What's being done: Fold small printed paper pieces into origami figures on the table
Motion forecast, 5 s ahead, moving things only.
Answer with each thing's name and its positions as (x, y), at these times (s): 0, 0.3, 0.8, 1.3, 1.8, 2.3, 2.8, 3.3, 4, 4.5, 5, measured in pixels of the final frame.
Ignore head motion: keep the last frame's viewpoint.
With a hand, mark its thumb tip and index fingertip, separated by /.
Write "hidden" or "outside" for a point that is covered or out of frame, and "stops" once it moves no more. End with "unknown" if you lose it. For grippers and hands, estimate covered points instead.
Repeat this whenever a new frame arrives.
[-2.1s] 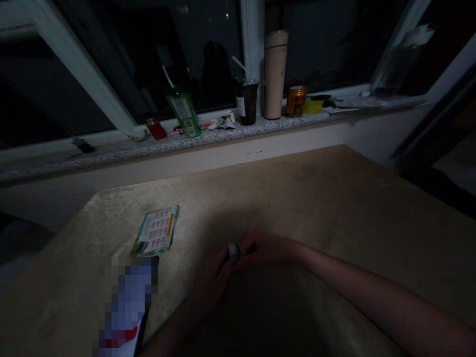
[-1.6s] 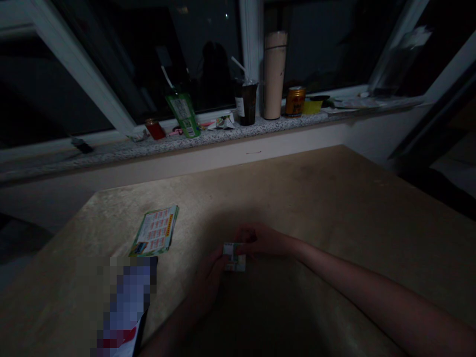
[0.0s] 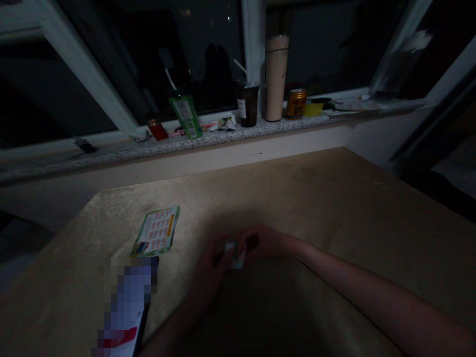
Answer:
left hand: (233, 248)/(230, 240) (234, 259)/(232, 254) (234, 255)/(229, 247) (237, 255)/(234, 240) (236, 253)/(233, 241) (235, 253)/(235, 242) (234, 250)/(239, 265) (237, 253)/(239, 268) (230, 253)/(225, 271) (229, 257)/(225, 276) (237, 255)/(234, 273)
right hand: (242, 267)/(241, 257) (241, 261)/(241, 254) (240, 256)/(243, 253) (240, 257)/(238, 239) (237, 251)/(240, 245) (236, 250)/(241, 248) (236, 247)/(241, 244) (234, 246)/(237, 253) (237, 243)/(240, 247) (237, 244)/(240, 250) (235, 246)/(240, 253)

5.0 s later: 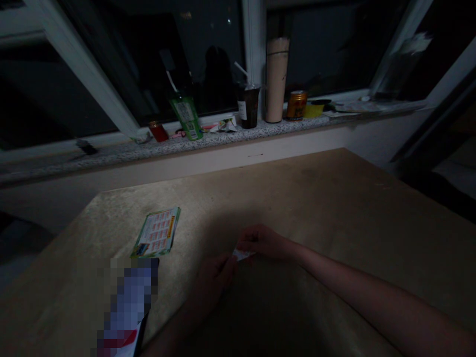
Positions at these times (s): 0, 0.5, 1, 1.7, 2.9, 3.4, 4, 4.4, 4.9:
small folded printed paper: (241, 255) (238, 256) (230, 252) (230, 250) (237, 247) (242, 247) (241, 251) (242, 248) (244, 258)
left hand: (238, 257)/(235, 275) (240, 256)/(241, 274) (237, 253)/(231, 273) (231, 251)/(228, 273) (236, 254)/(235, 273) (234, 253)/(240, 274) (233, 261)/(241, 264) (234, 262)/(240, 270) (237, 260)/(241, 271)
right hand: (236, 248)/(241, 255) (234, 250)/(238, 258) (237, 257)/(248, 262) (240, 254)/(250, 260) (237, 253)/(249, 261) (237, 249)/(253, 260) (236, 255)/(245, 265) (237, 250)/(246, 260) (236, 251)/(246, 265)

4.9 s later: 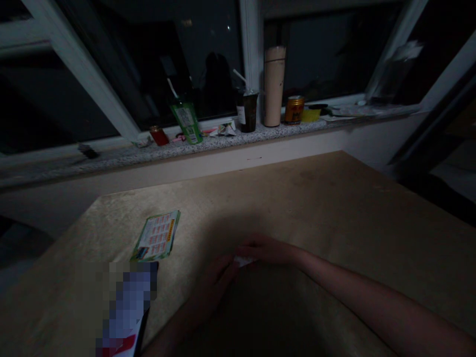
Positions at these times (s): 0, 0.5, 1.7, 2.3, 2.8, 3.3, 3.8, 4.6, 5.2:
small folded printed paper: (243, 261) (246, 263) (230, 254) (227, 251) (231, 249) (237, 255) (237, 259) (233, 252) (230, 258)
left hand: (237, 263)/(241, 274) (242, 264)/(245, 276) (236, 253)/(238, 264) (231, 249)/(236, 260) (231, 258)/(228, 240) (240, 263)/(238, 253) (237, 262)/(239, 258) (235, 259)/(232, 244) (225, 255)/(223, 240)
right hand: (235, 253)/(246, 268) (235, 254)/(247, 267) (241, 257)/(246, 264) (243, 254)/(246, 263) (245, 250)/(251, 258) (236, 261)/(247, 255) (236, 260)/(236, 252) (232, 264)/(231, 252) (233, 262)/(223, 255)

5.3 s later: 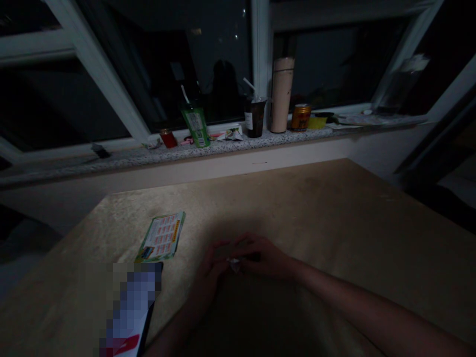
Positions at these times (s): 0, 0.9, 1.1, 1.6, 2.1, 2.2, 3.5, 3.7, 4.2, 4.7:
small folded printed paper: (234, 263) (237, 257) (238, 259) (243, 266) (244, 266) (244, 266) (261, 286) (258, 264) (254, 276) (256, 279)
left hand: (229, 258)/(227, 243) (243, 268)/(235, 243) (244, 270)/(238, 255) (245, 273)/(241, 264) (247, 272)/(250, 279) (246, 271)/(248, 281) (254, 274)/(254, 297) (252, 263)/(252, 285) (251, 270)/(255, 281) (256, 279)/(257, 301)
right hand: (239, 267)/(227, 260) (237, 264)/(237, 245) (236, 265)/(246, 255) (237, 260)/(244, 271) (237, 260)/(247, 271) (237, 261)/(247, 273) (254, 272)/(261, 294) (253, 277)/(260, 297) (251, 289)/(268, 304) (256, 288)/(263, 309)

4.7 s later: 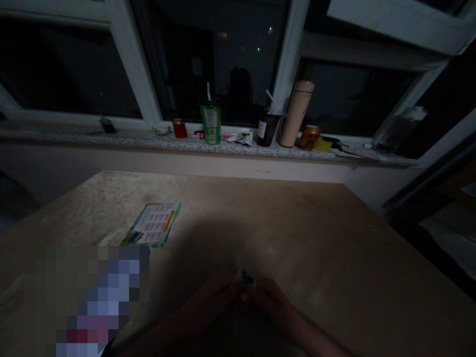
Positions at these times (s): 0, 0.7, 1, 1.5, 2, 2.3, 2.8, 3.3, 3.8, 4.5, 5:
small folded printed paper: (245, 283) (237, 283) (238, 279) (239, 279) (242, 273) (243, 280) (243, 288) (245, 289) (247, 285) (245, 282) (238, 278)
left hand: (246, 282)/(242, 305) (249, 297)/(236, 322) (248, 292)/(234, 314) (246, 287)/(237, 306) (238, 274)/(240, 278) (238, 277)/(242, 278) (239, 277)/(243, 284) (239, 276)/(242, 285) (238, 273)/(239, 278) (243, 286)/(241, 288) (242, 287)/(234, 278)
right hand: (245, 291)/(247, 314) (245, 282)/(238, 307) (244, 279)/(238, 299) (243, 280)/(238, 301) (243, 283)/(243, 287) (244, 285)/(239, 282) (246, 280)/(241, 290) (247, 279)/(243, 291) (251, 274)/(248, 283) (256, 267)/(255, 278) (259, 269)/(257, 280)

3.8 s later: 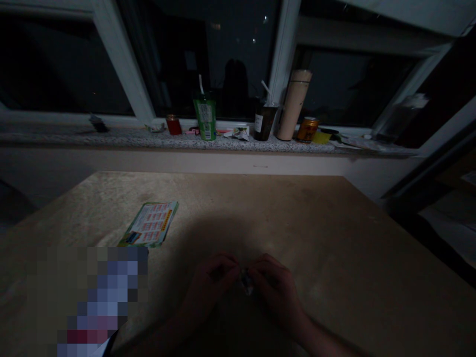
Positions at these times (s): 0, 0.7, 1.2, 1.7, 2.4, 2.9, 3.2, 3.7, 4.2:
small folded printed paper: (246, 282) (245, 278) (237, 274) (236, 269) (234, 269) (238, 274) (239, 276) (239, 277) (236, 282)
left hand: (237, 270)/(239, 275) (242, 282)/(241, 284) (242, 284)/(234, 275) (236, 277)/(229, 265) (242, 277)/(236, 263) (243, 280)/(238, 288) (245, 280)/(239, 291) (246, 278)/(240, 298) (248, 289)/(242, 301)
right hand: (250, 270)/(247, 279) (255, 263)/(254, 274) (258, 265)/(257, 276) (254, 270)/(254, 273) (248, 273)/(247, 275) (244, 278)/(247, 290) (245, 279)/(243, 297) (244, 278)/(241, 304) (245, 275)/(249, 293)

